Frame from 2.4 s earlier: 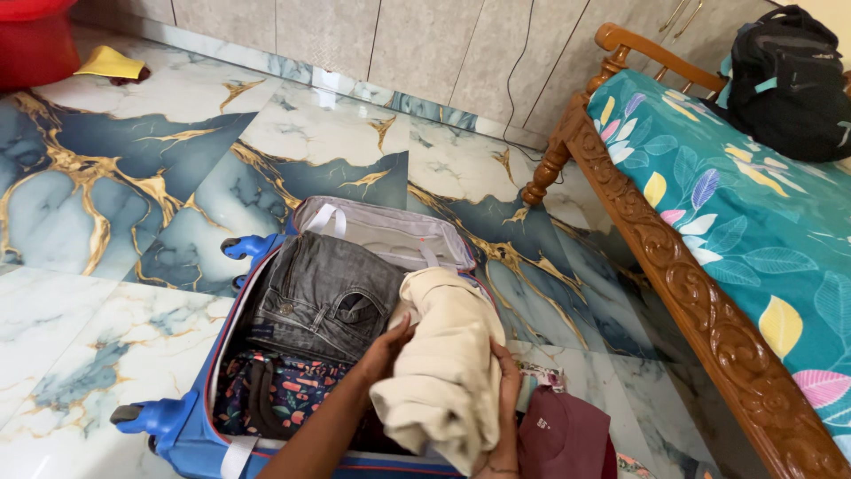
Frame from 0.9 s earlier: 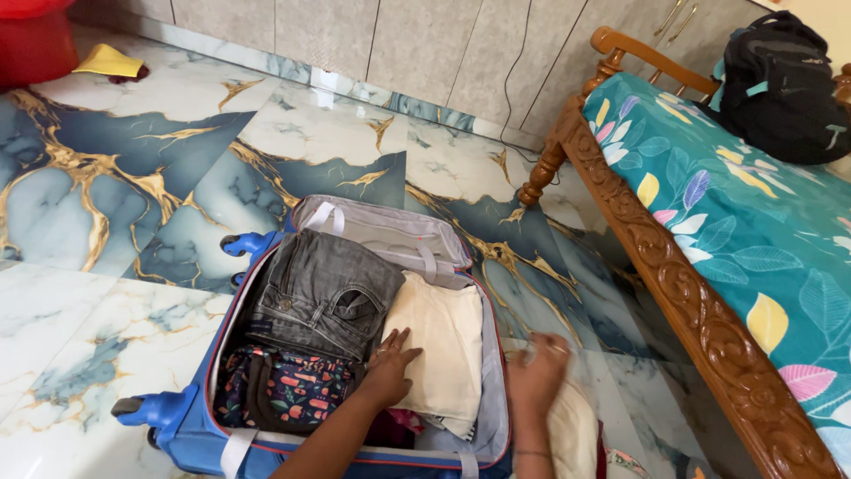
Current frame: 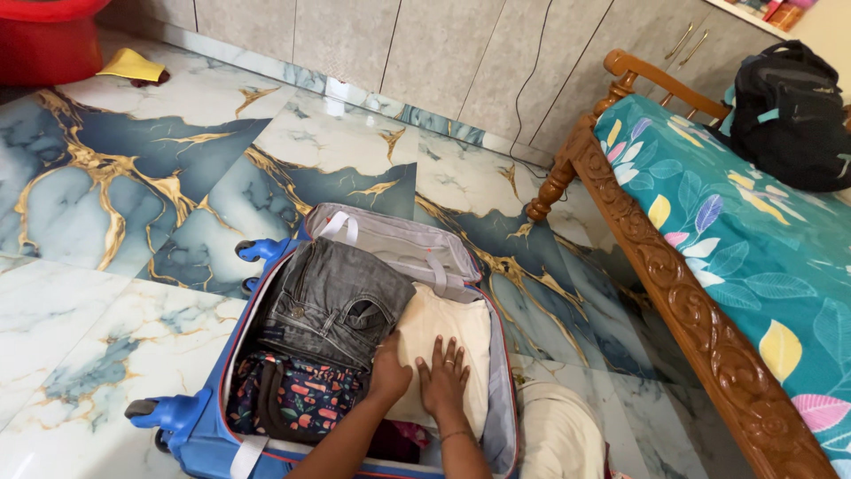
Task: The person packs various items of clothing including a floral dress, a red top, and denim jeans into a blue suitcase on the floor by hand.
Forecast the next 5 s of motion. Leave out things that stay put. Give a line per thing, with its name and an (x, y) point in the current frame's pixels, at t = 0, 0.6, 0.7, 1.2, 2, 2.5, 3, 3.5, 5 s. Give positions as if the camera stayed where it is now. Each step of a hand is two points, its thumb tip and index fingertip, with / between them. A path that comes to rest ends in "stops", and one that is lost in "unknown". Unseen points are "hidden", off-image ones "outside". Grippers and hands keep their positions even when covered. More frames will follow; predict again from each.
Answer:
folded cream cloth with black print: (445, 357) (450, 356) (451, 356) (451, 357) (450, 358) (450, 357) (445, 351) (450, 346) (444, 380)
left hand: (406, 364)/(399, 330) (400, 358)/(397, 340) (397, 357)/(398, 340) (399, 358)/(400, 337) (412, 362)/(406, 345) (424, 364)/(414, 356) (421, 362)/(419, 351) (398, 334)/(420, 350) (405, 369)/(417, 359)
right hand: (419, 359)/(441, 336) (403, 369)/(398, 331) (399, 374)/(399, 332) (402, 370)/(410, 335) (395, 404)/(419, 338) (432, 409)/(427, 353) (449, 422)/(455, 366) (465, 398)/(471, 370) (482, 381)/(473, 382)

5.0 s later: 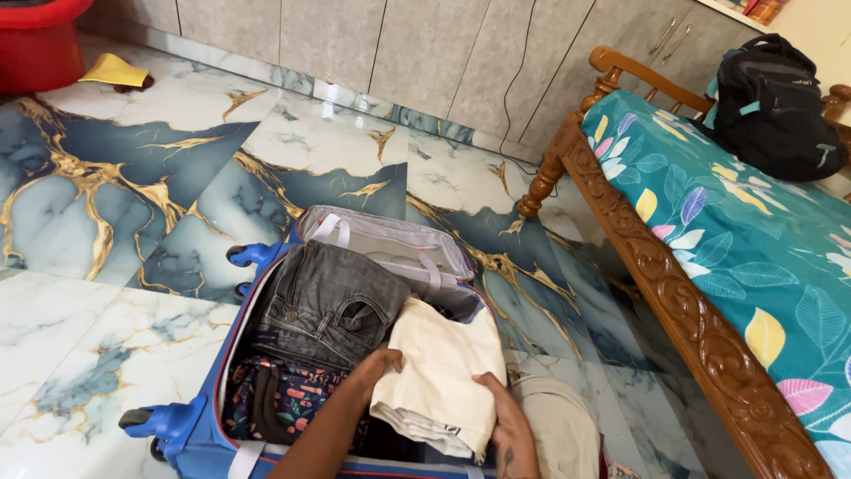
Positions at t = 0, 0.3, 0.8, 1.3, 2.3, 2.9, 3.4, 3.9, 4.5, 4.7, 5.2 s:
folded cream cloth with black print: (439, 377) (447, 363) (403, 351) (405, 351) (395, 352) (406, 354) (441, 371) (565, 404) (562, 423) (561, 423) (563, 411)
left hand: (399, 368)/(411, 357) (413, 351)/(414, 341) (390, 313)/(416, 314) (387, 325)/(412, 327) (387, 317)/(412, 316) (393, 304)/(418, 303) (391, 324)/(414, 324) (388, 329)/(409, 330) (394, 334)/(409, 334) stops
right hand: (476, 376)/(467, 377) (450, 362)/(459, 348) (374, 360)/(394, 329) (379, 361)/(392, 322) (436, 357)/(440, 342) (435, 367)/(450, 364) (474, 386)/(467, 386) (597, 415)/(589, 412) (547, 446)/(554, 403) (534, 438)/(540, 409) (524, 445)/(524, 401)

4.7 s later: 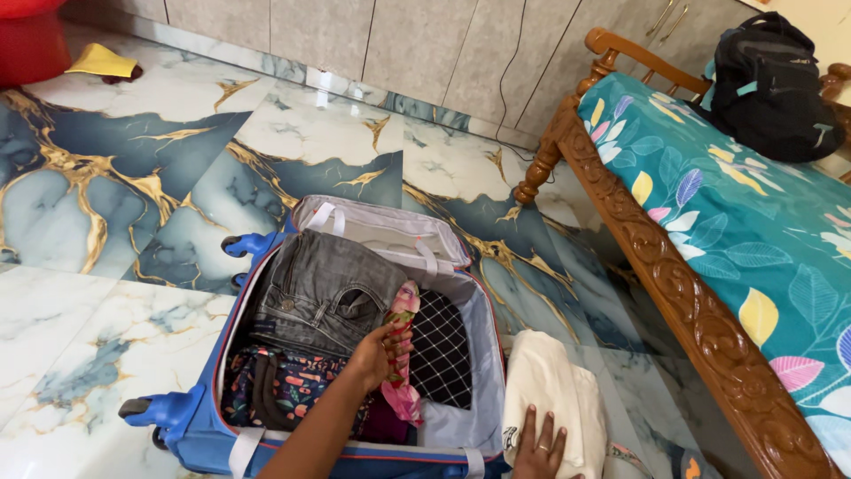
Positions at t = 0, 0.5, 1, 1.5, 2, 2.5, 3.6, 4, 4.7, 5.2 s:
folded cream cloth with black print: (555, 404) (555, 393) (553, 387) (531, 357) stops
folded grey jeans: (328, 294) (328, 294) (328, 294) (328, 294) (311, 278) (313, 284) (414, 326) (410, 325) (423, 326) (423, 326)
left hand: (390, 326)/(403, 327) (389, 323)/(402, 326) (389, 328)/(403, 330) (389, 328)/(402, 326) (363, 323)/(363, 292) (325, 325)/(325, 283) (308, 328)/(295, 294) (307, 333)/(297, 295) (311, 329)/(295, 294) (311, 336)/(298, 296)
right hand: (530, 422)/(535, 393) (520, 429)/(520, 386) (513, 427)/(520, 390) (396, 363)/(403, 326) (379, 331)/(386, 306) (357, 293)/(370, 285) (453, 339)/(480, 341) (401, 309)/(422, 279) (306, 298)/(309, 267) (318, 295)/(331, 264)

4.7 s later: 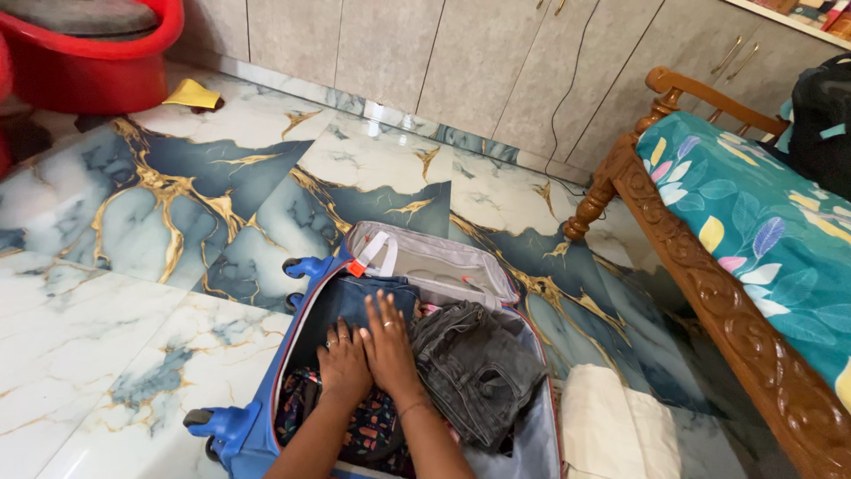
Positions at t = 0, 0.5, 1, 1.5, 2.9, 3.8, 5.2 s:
folded blue denim jeans: (366, 314) (366, 314) (367, 319) (367, 313) (371, 312) (383, 324) (377, 319)
left hand: (365, 359)/(352, 323) (364, 367)/(355, 325) (362, 363)/(355, 325) (366, 348)/(350, 312) (384, 337)/(388, 323) (353, 324)/(340, 282) (355, 338)/(342, 295)
right hand: (365, 329)/(369, 299) (374, 325)/(389, 296) (379, 312)/(405, 287) (383, 323)/(386, 312) (386, 337)/(405, 314) (405, 351)/(405, 340) (386, 354)/(402, 306)

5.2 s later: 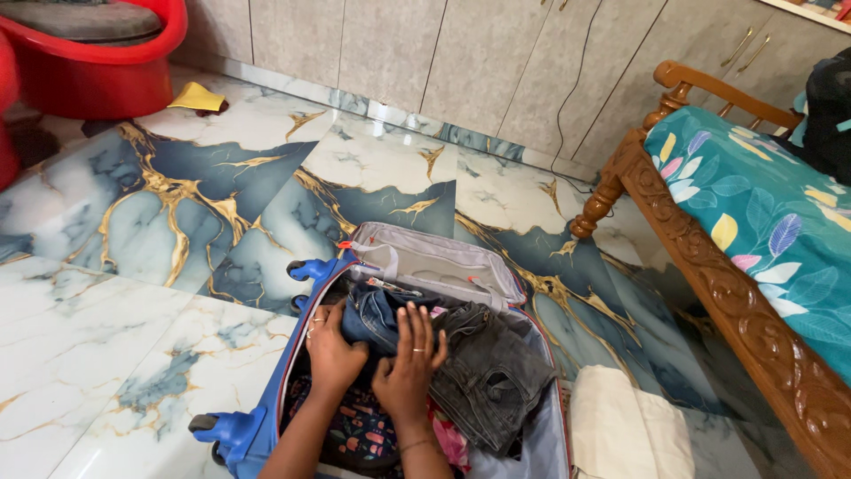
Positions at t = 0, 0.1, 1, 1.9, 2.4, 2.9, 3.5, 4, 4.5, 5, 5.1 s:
folded blue denim jeans: (380, 323) (384, 326) (385, 336) (388, 345) stops
left hand: (359, 342)/(345, 299) (358, 345)/(348, 305) (349, 361)/(348, 324) (344, 372)/(347, 336) (344, 372)/(346, 338) (343, 372)/(347, 338) (355, 371)/(348, 333) (346, 373)/(346, 341) (337, 375)/(341, 342) (346, 370)/(346, 319) (348, 367)/(347, 312)
right hand: (390, 359)/(405, 309) (384, 361)/(395, 310) (387, 369)/(399, 321) (387, 389)/(410, 344) (387, 393)/(409, 347) (388, 395)/(409, 348) (390, 392)/(405, 352) (388, 391)/(402, 359) (392, 393)/(459, 343) (408, 373)/(424, 347) (402, 376)/(422, 347)

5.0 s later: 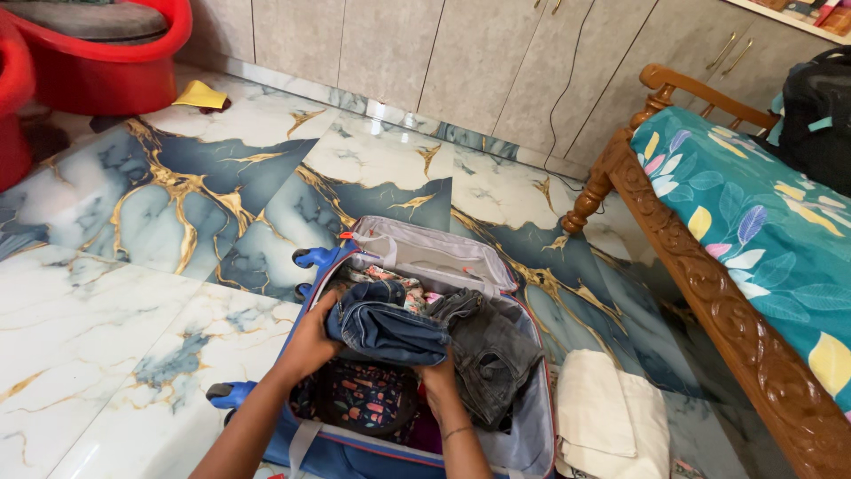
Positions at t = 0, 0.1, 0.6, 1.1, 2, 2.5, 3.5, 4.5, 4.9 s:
folded blue denim jeans: (387, 326) (387, 326) (388, 328) (387, 327) (398, 319) (408, 319) (415, 353) (418, 359) (411, 370)
left hand: (352, 342)/(352, 297) (354, 339)/(353, 290) (361, 335)/(359, 289) (360, 334)/(356, 289) (368, 322)/(366, 274) (380, 323)/(377, 274) (390, 304)/(376, 274) (378, 359)/(390, 363) (367, 377)/(379, 379)
right hand: (407, 351)/(422, 328) (401, 352)/(420, 326) (397, 352)/(418, 327) (402, 349)/(419, 326) (417, 335)/(434, 312) (431, 337)/(453, 309) (452, 364)/(466, 324) (471, 356)/(467, 341) (494, 364)/(463, 366)

